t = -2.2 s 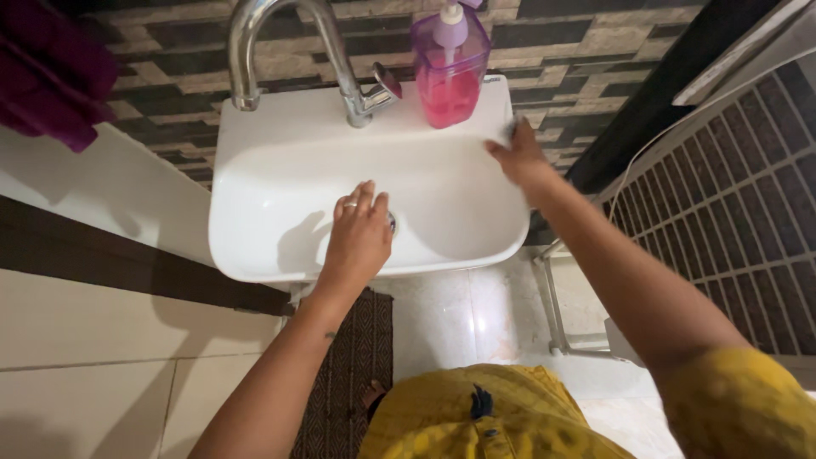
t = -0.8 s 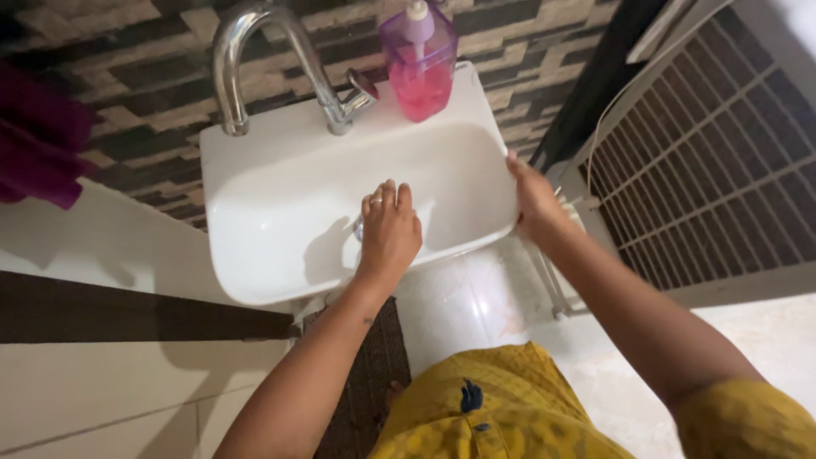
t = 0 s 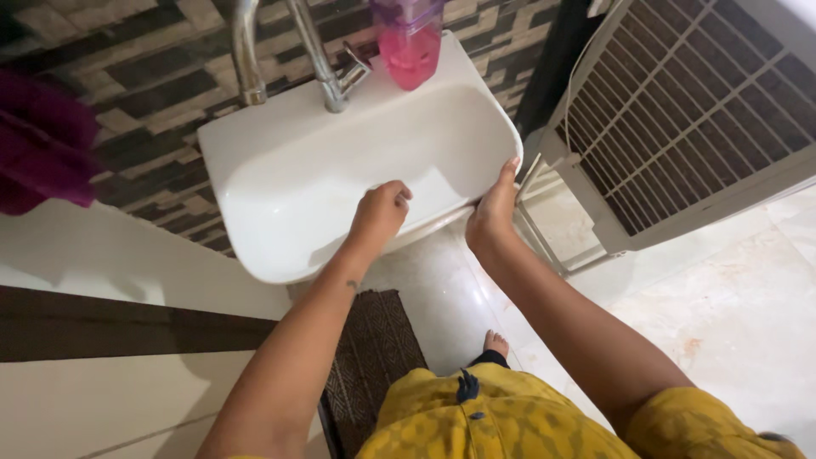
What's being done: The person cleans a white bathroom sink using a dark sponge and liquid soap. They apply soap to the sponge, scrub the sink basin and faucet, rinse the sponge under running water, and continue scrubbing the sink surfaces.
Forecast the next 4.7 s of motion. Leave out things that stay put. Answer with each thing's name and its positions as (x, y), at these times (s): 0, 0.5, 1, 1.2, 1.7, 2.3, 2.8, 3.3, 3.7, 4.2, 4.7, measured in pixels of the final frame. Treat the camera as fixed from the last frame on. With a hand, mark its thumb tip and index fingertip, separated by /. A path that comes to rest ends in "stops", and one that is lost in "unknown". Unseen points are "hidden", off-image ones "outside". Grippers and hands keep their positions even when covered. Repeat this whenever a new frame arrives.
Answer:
dark sponge: (479, 204) (449, 213) (408, 233) (468, 206) (425, 218) (405, 229) (429, 223) (510, 169) (410, 213) (468, 185) (481, 155)
left hand: (400, 200)/(406, 196) (394, 220)/(395, 209) (394, 221)/(396, 212) (397, 221)/(399, 214) (388, 210)/(389, 208) (387, 207)/(387, 205) (386, 207)/(389, 205) (384, 206)/(387, 205) (375, 195)/(374, 195) (353, 189)/(353, 188) (373, 206)/(379, 191)
right hand: (514, 162)/(492, 165) (491, 171)/(467, 171) (432, 189)/(424, 210) (491, 166)/(472, 166) (452, 167)/(406, 179) (429, 180)/(394, 192) (439, 178)/(415, 178) (471, 160)/(524, 159) (388, 259)/(393, 212) (470, 195)/(467, 205) (409, 246)/(401, 224)

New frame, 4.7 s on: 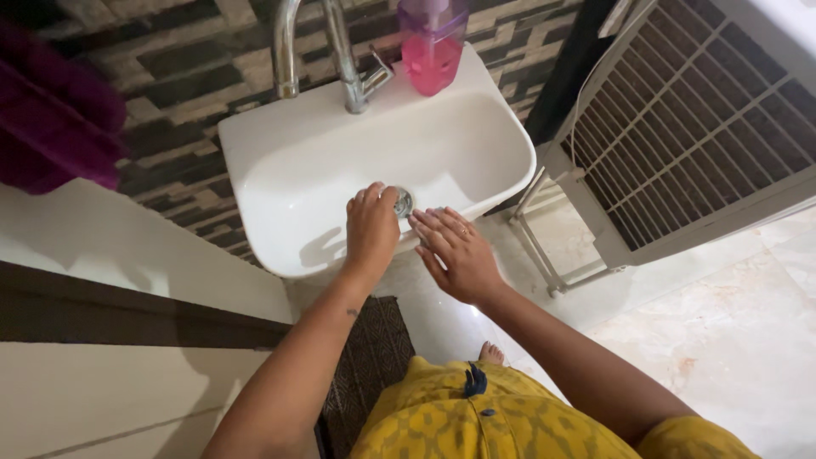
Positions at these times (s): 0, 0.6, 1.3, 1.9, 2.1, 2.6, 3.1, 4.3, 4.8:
dark sponge: (498, 164) (513, 132) (493, 102) (484, 170) (481, 192) (493, 196) (377, 237) (344, 252) (336, 256)
left hand: (388, 209)/(395, 194) (454, 181)/(461, 176) (468, 199)/(453, 172) (451, 173)/(452, 166) (477, 190)/(471, 191) (492, 192)/(480, 202) (377, 246)/(369, 234) (348, 262)/(346, 247) (334, 264)/(343, 256)
right hand: (423, 249)/(417, 226) (523, 149)/(516, 126) (498, 134)/(494, 85) (471, 188)/(466, 187) (485, 164)/(478, 163) (473, 156)/(464, 162) (467, 178)/(467, 175) (460, 181)/(467, 176) (417, 203)/(429, 215)

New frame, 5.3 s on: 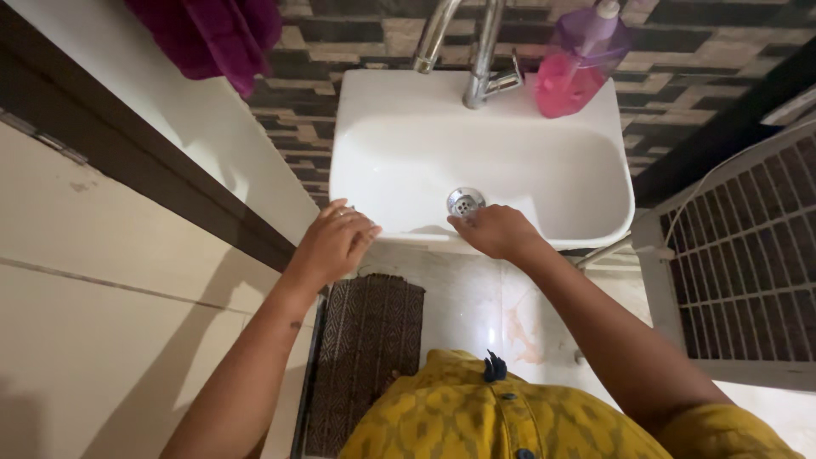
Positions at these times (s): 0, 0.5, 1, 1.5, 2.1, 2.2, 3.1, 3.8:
dark sponge: (351, 209) (337, 146) (344, 196) (356, 202) (364, 196) (363, 169) (379, 164) (408, 189)
left hand: (375, 227)/(373, 226) (344, 179)/(344, 168) (357, 211)/(339, 231) (355, 213)/(340, 222) (348, 208)/(358, 203) (351, 186)/(366, 169) (373, 175)/(391, 168) (412, 199)/(417, 192)
right hand: (454, 221)/(474, 237) (449, 222)/(471, 230) (452, 221)/(468, 218) stops

